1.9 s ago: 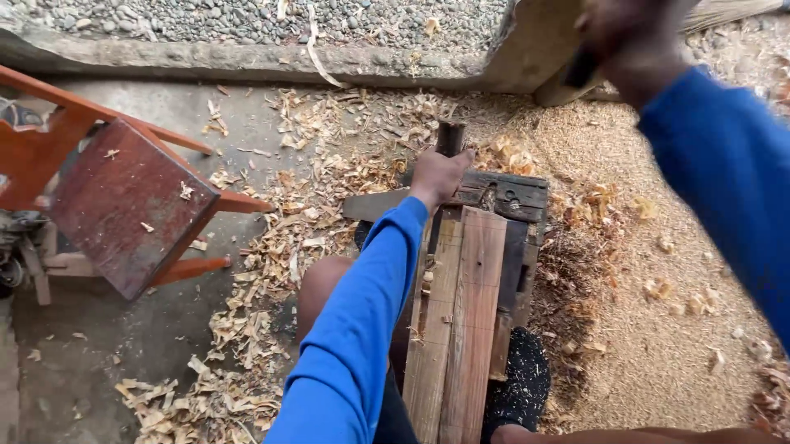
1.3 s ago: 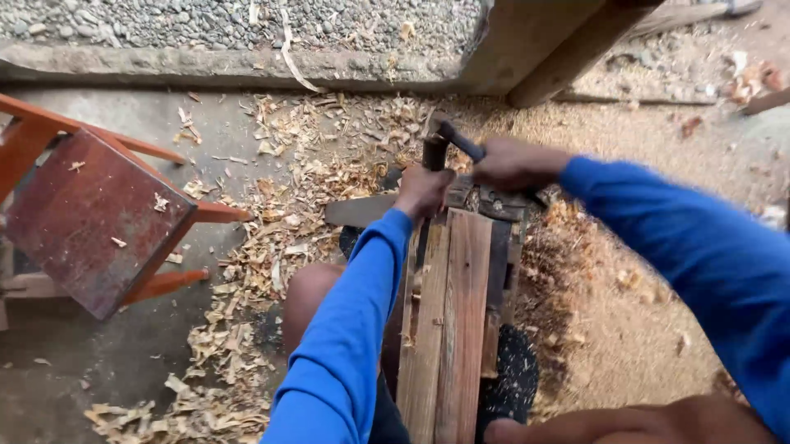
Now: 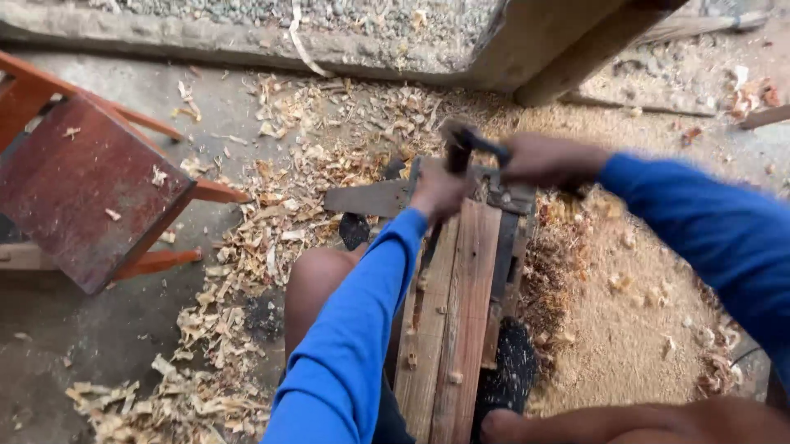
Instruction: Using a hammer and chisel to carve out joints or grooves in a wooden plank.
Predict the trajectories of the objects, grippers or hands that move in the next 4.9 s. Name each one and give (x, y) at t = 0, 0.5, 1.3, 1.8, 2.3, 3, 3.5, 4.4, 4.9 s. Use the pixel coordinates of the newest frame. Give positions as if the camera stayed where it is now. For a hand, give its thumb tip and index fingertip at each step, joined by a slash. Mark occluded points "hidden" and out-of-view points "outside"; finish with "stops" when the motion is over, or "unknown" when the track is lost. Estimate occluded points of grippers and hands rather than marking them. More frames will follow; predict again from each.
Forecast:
claw hammer: (496, 150) (500, 177) (700, 207) (768, 436) (607, 424) (530, 400) (505, 417) outside outside
narrow chisel with wooden handle: (447, 185) (451, 210) (393, 302) (339, 329) (397, 272) (421, 339) (431, 333) (443, 337) (447, 333)
left hand: (479, 174)/(463, 197) (478, 198)/(467, 207) (430, 316)/(426, 292) (406, 321)/(370, 309) (414, 280)/(406, 256) (440, 353)/(423, 329) (425, 347)/(443, 339) (447, 355)/(462, 343) (449, 345)/(462, 336)
right hand: (526, 140)/(541, 136) (498, 201)/(509, 202) (671, 294)/(725, 274) outside outside (498, 418)/(504, 420) outside/(494, 430) outside outside

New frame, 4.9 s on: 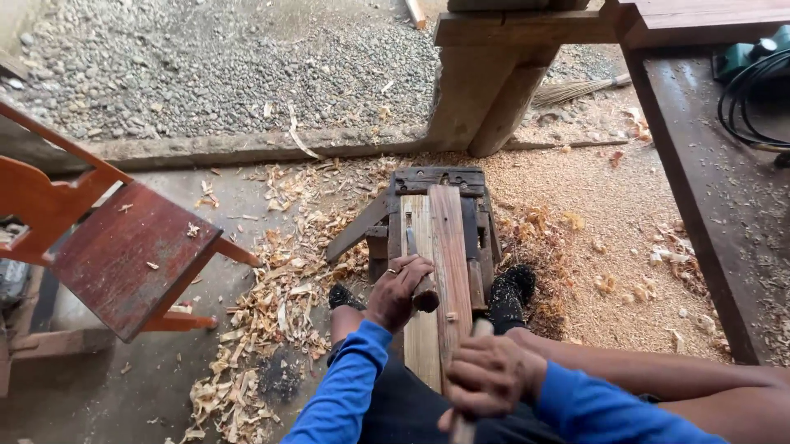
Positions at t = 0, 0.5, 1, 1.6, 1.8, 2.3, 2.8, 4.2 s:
claw hammer: (470, 376) (441, 325) (433, 320) (433, 320) (476, 301) (473, 347) (449, 365) (484, 343)
narrow chisel with wooden handle: (418, 274) (416, 276) (414, 267) (414, 259) (390, 173) (411, 271) (417, 278) (347, 163)
left hand: (424, 288)/(429, 270) (426, 285)/(424, 269) (421, 286)/(423, 268) (419, 271)/(418, 252) (409, 175)/(394, 161) (414, 284)/(423, 272) (419, 286)/(428, 278) (351, 144)/(342, 140)
right hand: (454, 380)/(460, 366) (455, 343)/(466, 334) (450, 332)/(461, 321) (440, 335)/(463, 321) (469, 328)/(486, 325) (485, 366)/(491, 361) (463, 370)/(473, 357) (466, 356)/(478, 346)

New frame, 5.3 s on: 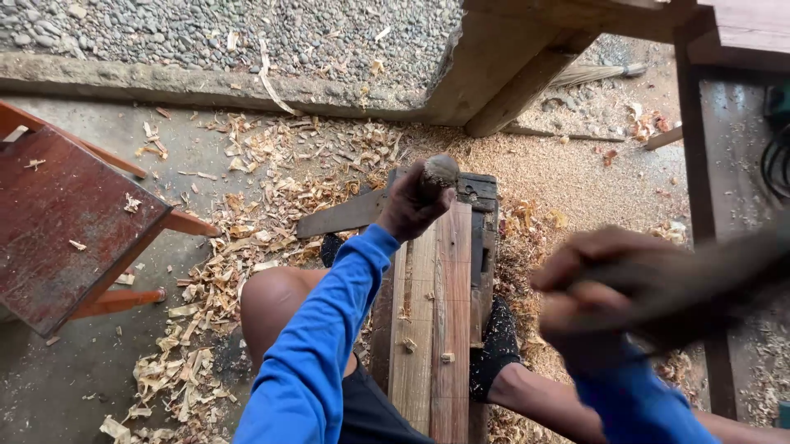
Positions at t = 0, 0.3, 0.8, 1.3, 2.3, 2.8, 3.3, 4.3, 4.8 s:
claw hammer: (673, 296) (493, 222) (493, 248) (568, 350) (529, 392) (490, 289) (581, 334) (504, 403) (503, 401)
narrow chisel with wooden handle: (426, 195) (419, 189) (422, 224) (405, 179) (499, 249) (469, 241) (500, 301) hidden hidden
wide chisel with wooden handle: (476, 284) (476, 284) (476, 284) (476, 284) (476, 284) (476, 284) (564, 338) (488, 424) (481, 415)
left hand: (449, 195)/(447, 166) (442, 194)/(435, 163) (447, 227)/(444, 204) (421, 136)/(410, 144) (499, 283)/(511, 271) (474, 296)/(484, 282) (505, 334)/(523, 325) (398, 286)/(394, 286) (452, 407)/(456, 351)
right hand: (547, 285)/(543, 283) (495, 253)/(510, 251) (493, 279)/(519, 289) (570, 356)/(549, 375) (521, 396)/(508, 416) (470, 302)/(488, 304) (557, 330)/(552, 335) (484, 437)/(485, 420) (486, 428)/(485, 416)

